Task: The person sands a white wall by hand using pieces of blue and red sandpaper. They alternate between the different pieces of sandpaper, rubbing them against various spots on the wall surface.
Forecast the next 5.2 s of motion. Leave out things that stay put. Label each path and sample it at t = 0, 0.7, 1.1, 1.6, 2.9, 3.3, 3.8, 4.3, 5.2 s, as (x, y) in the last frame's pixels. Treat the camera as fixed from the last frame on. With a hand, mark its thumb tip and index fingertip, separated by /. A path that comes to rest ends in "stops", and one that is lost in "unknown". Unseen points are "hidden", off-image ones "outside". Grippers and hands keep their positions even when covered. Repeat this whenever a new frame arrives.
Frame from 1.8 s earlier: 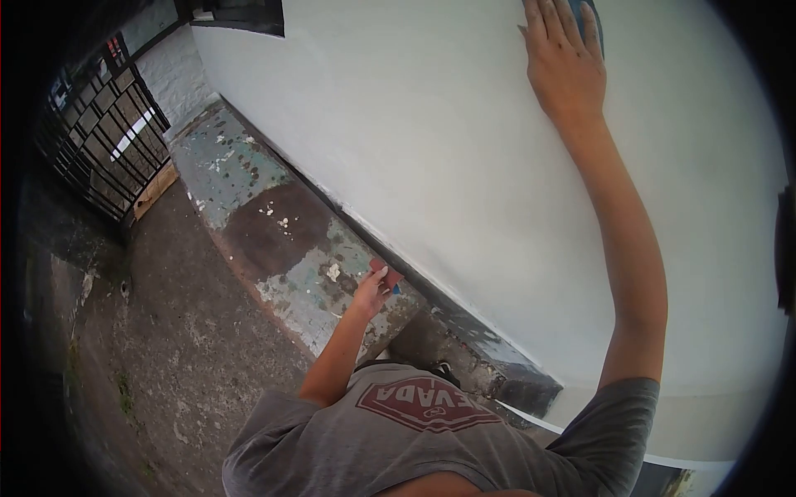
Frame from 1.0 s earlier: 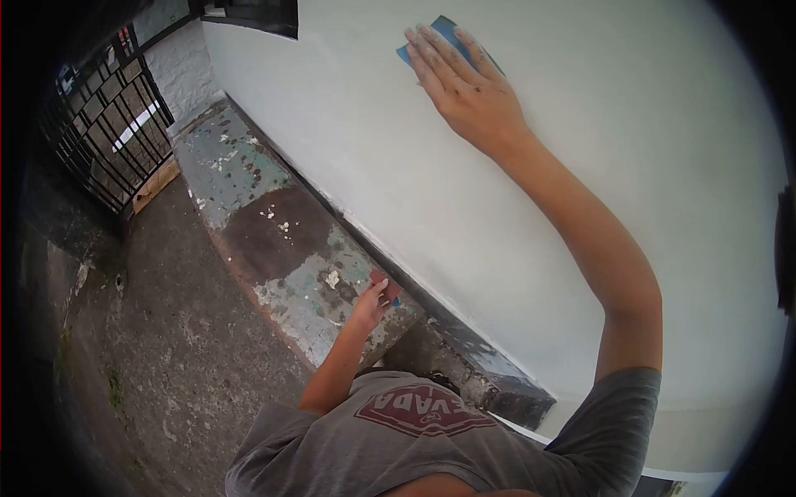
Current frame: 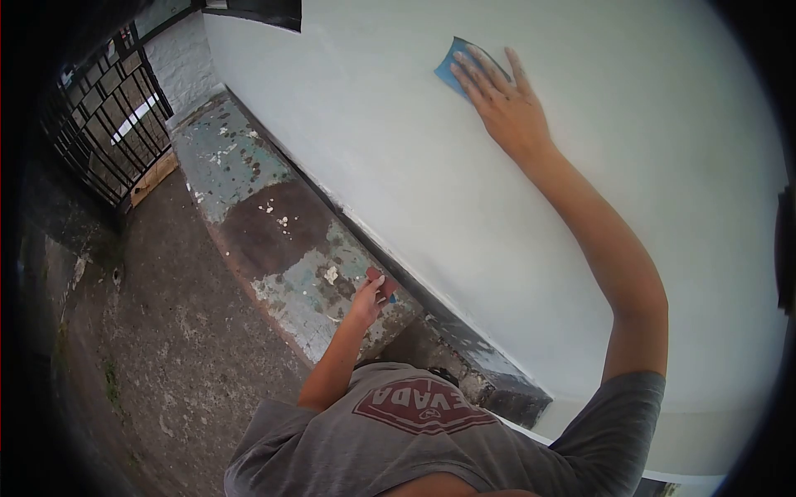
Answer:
blue sandpaper sheet: (468, 68) (460, 64) (457, 83) (464, 57) (474, 48) (471, 50) (443, 112) (447, 92) (427, 222)
folded red sandpaper: (382, 282) (385, 280) (387, 277) (385, 274) (373, 281) (371, 286) (383, 282) (383, 284) (359, 289)
left hand: (381, 277)/(382, 274) (384, 274)/(385, 272) (385, 270)/(386, 270) (383, 269)/(385, 267) (373, 276)/(374, 274) (372, 279)/(372, 278) (381, 278)/(382, 275) (383, 275)/(384, 273) (358, 283)/(359, 280)
right hand: (478, 94)/(459, 63) (481, 90)/(465, 61) (479, 107)/(463, 83) (485, 82)/(472, 56) (492, 76)/(484, 49) (488, 75)/(481, 50) (459, 136)/(449, 113) (464, 119)/(456, 93) (433, 236)/(430, 221)

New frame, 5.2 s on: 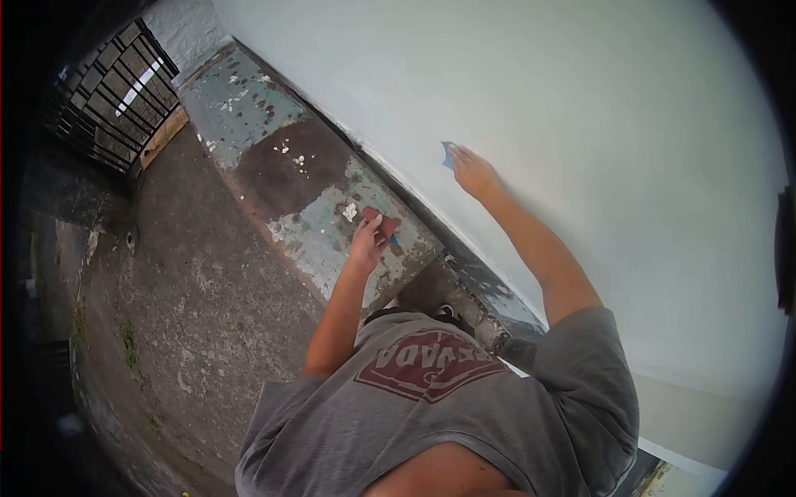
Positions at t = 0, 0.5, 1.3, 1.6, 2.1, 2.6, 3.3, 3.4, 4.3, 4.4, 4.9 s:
blue sandpaper sheet: (451, 155) (458, 131) (450, 146) (432, 55) (426, 73) (443, 25) (439, 23) (436, 57) (450, 11) (448, 19) (433, 61)
folded red sandpaper: (381, 222) (404, 200) (392, 216) (399, 217) (384, 224) (388, 228) (383, 228) (386, 226) (393, 216) (400, 215) (389, 231)
left hand: (379, 216)/(380, 214) (405, 195)/(406, 194) (392, 211)/(391, 207) (401, 212)/(398, 209) (385, 220)/(383, 215) (390, 222)/(388, 218) (384, 223)/(383, 220) (387, 222)/(386, 218) (394, 210)/(394, 208) (400, 210)/(400, 208) (390, 227)/(388, 224)
right hand: (458, 169)/(455, 154) (470, 151)/(463, 132) (458, 155)/(452, 138) (446, 83)/(436, 60) (436, 97)/(425, 74) (444, 51)/(431, 26) (451, 49)/(441, 24) (448, 76)/(440, 54) (456, 31)/(455, 4) (449, 41)/(450, 16) (442, 76)/(436, 58)

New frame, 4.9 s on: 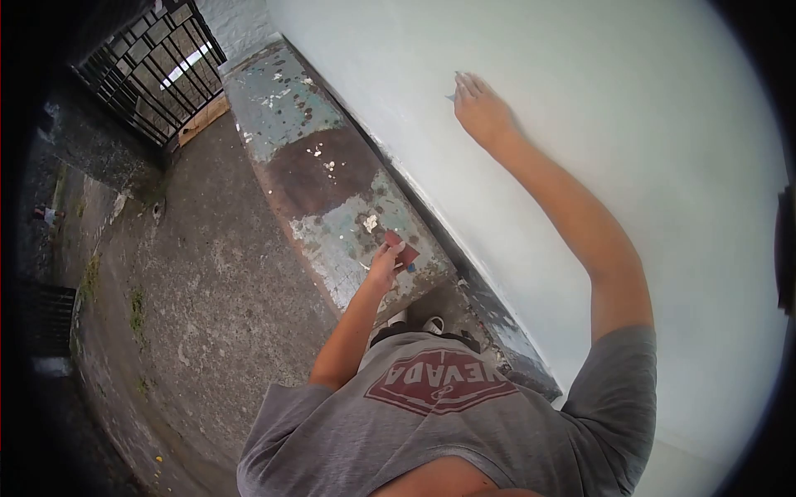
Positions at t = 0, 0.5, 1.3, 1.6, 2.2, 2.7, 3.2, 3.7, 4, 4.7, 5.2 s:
blue sandpaper sheet: (459, 88) (448, 151) (409, 50) (416, 84) (416, 76) (406, 60) (439, 164) (417, 43) (429, 162) (405, 121) (402, 114)
folded red sandpaper: (400, 247) (386, 254) (360, 223) (364, 215) (355, 212) (368, 208) (359, 217) (367, 220) (363, 236) (338, 224) (339, 225)
left hand: (402, 244)/(401, 241) (386, 248)/(385, 245) (358, 218)/(361, 217) (363, 209)/(366, 208) (353, 206)/(361, 206) (365, 202)/(369, 201) (358, 212)/(362, 211) (366, 214)/(369, 214) (363, 230)/(365, 230) (335, 216)/(339, 217) (337, 219)/(341, 220)
right hand: (466, 104)/(463, 85) (450, 166)/(450, 149) (420, 63)/(414, 45) (424, 97)/(420, 80) (424, 89)/(419, 72) (414, 76)/(410, 58) (442, 174)/(441, 161) (424, 62)/(419, 41) (432, 170)/(433, 158) (409, 132)/(409, 121) (408, 126)/(405, 114)

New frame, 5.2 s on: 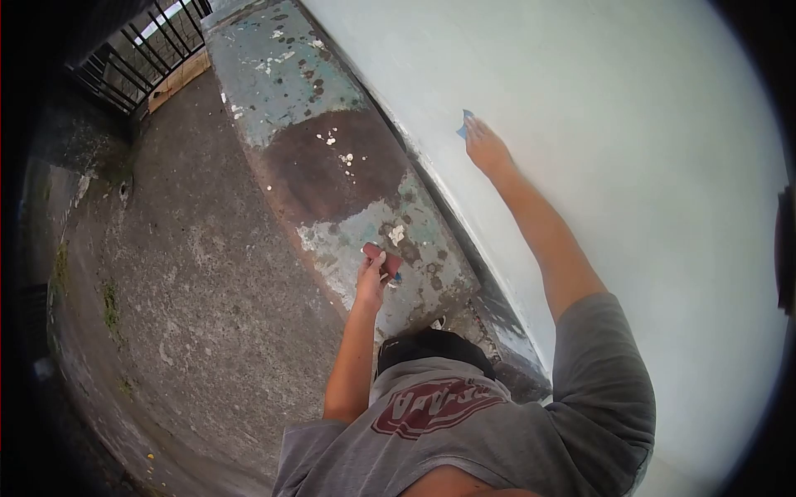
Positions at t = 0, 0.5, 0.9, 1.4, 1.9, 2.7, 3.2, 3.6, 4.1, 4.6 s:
blue sandpaper sheet: (466, 124) (457, 115) (469, 65) (499, 110) (675, 365) (739, 370) (759, 372) (703, 348) (688, 338) (683, 328)
folded red sandpaper: (382, 258) (387, 253) (380, 256) (373, 264) (453, 257) (541, 357) (534, 381) (535, 376) (528, 365) (516, 363)
left hand: (382, 253)/(381, 249) (388, 249)/(388, 246) (378, 251)/(378, 249) (371, 260)/(372, 255) (459, 256)/(455, 248) (547, 358)/(544, 346) (539, 383)/(535, 370) (541, 377)/(537, 364) (532, 368)/(528, 354) (521, 365)/(517, 352)
right hand: (472, 142)/(470, 124) (464, 135)/(462, 116) (472, 91)/(471, 70) (497, 131)/(500, 113) (662, 357)/(678, 362) (724, 377)/(738, 370) (745, 374)/(759, 372) (693, 357)/(705, 347) (679, 351)/(689, 337) (676, 343)/(685, 328)

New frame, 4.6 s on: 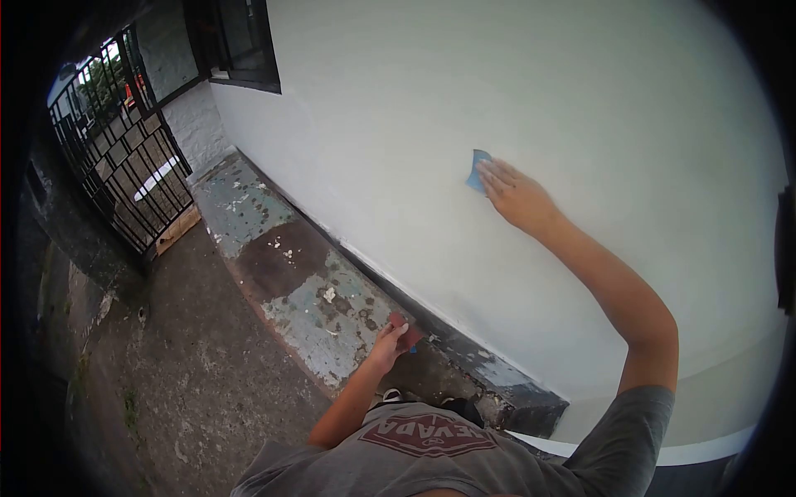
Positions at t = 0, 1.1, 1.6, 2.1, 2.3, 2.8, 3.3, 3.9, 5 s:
blue sandpaper sheet: (480, 171) (508, 42) (485, 50) (503, 20) (485, 108) (502, 92) (530, 36) (540, 67) (477, 203)
folded red sandpaper: (407, 329) (416, 321) (415, 320) (411, 317) (414, 316) (421, 318) (415, 318) (422, 321) (429, 323)
left hand: (406, 326)/(407, 321) (417, 315)/(416, 311) (415, 315)/(414, 311) (412, 314)/(412, 310) (415, 311)/(414, 307) (423, 312)/(421, 308) (418, 313)/(417, 308) (423, 315)/(423, 311) (431, 318)/(430, 313)
right hand: (498, 190)/(485, 171) (519, 66)/(500, 41) (496, 78)/(480, 64) (509, 53)/(500, 23) (496, 137)/(483, 109) (515, 115)/(508, 88) (531, 68)/(527, 37) (563, 100)/(547, 67) (489, 222)/(482, 201)

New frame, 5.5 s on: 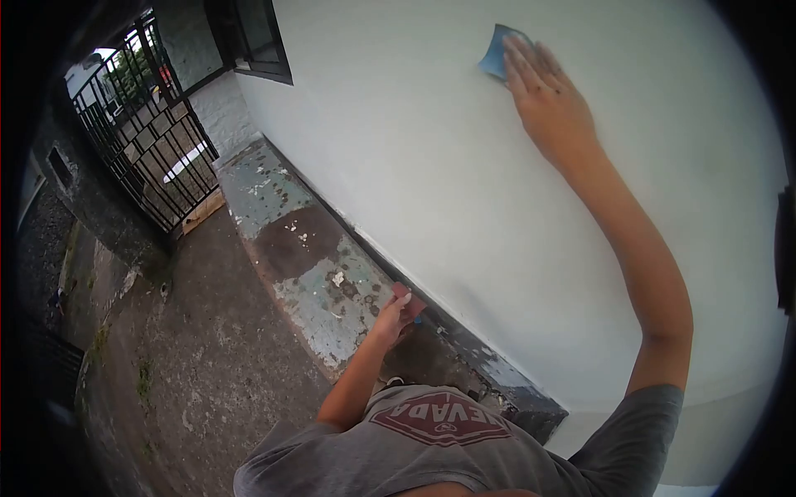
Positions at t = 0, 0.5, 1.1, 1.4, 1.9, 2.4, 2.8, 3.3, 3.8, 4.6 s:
blue sandpaper sheet: (504, 53) (468, 252) (455, 200) (457, 198) (444, 233) (442, 309) (443, 305) (516, 270) (616, 139) (594, 32)
folded red sandpaper: (409, 301) (414, 316) (413, 317) (408, 317) (407, 318) (427, 315) (440, 327) (447, 302) (440, 305) (439, 293)
left hand: (408, 296)/(409, 291) (412, 312)/(413, 309) (412, 311)/(414, 308) (408, 312)/(410, 310) (405, 312)/(408, 308) (424, 311)/(433, 301) (437, 309)/(447, 306) (442, 295)/(454, 288) (437, 299)/(445, 295) (436, 283)/(446, 280)
right hand: (521, 84)/(513, 53) (478, 264)/(472, 247) (470, 223)/(464, 201) (473, 218)/(466, 196) (452, 247)/(454, 232) (455, 306)/(444, 313) (459, 312)/(447, 312) (509, 293)/(514, 271) (595, 159)/(601, 120) (577, 57)/(580, 18)

